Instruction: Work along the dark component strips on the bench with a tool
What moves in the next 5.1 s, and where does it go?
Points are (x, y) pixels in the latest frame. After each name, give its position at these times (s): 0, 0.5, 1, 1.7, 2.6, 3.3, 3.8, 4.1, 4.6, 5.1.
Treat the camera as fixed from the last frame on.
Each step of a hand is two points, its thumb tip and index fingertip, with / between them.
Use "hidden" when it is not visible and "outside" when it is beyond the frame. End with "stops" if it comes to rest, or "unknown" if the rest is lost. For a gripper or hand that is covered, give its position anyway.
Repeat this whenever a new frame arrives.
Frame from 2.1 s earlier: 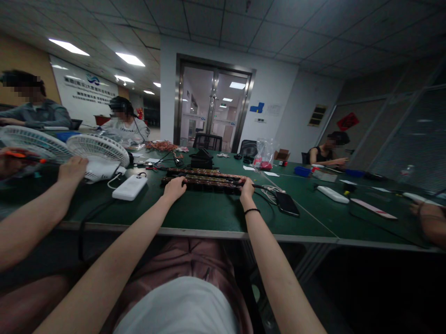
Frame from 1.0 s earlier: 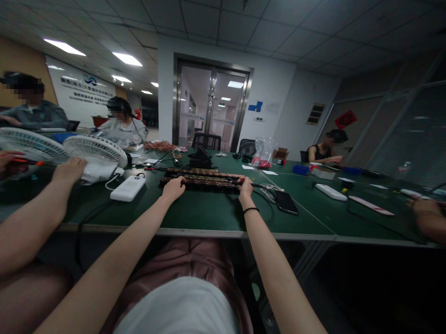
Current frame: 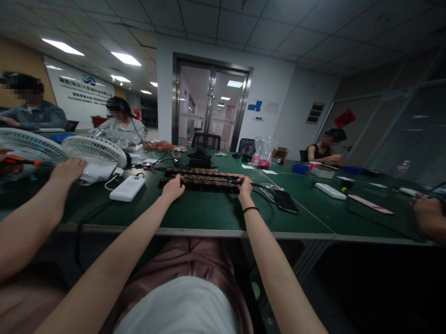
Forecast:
right hand: (243, 178)/(240, 178) (243, 176)/(241, 178) (243, 176)/(240, 179) (244, 177)/(242, 177) (245, 177)/(242, 177) (237, 177)/(238, 175) (232, 179)/(234, 177) stops

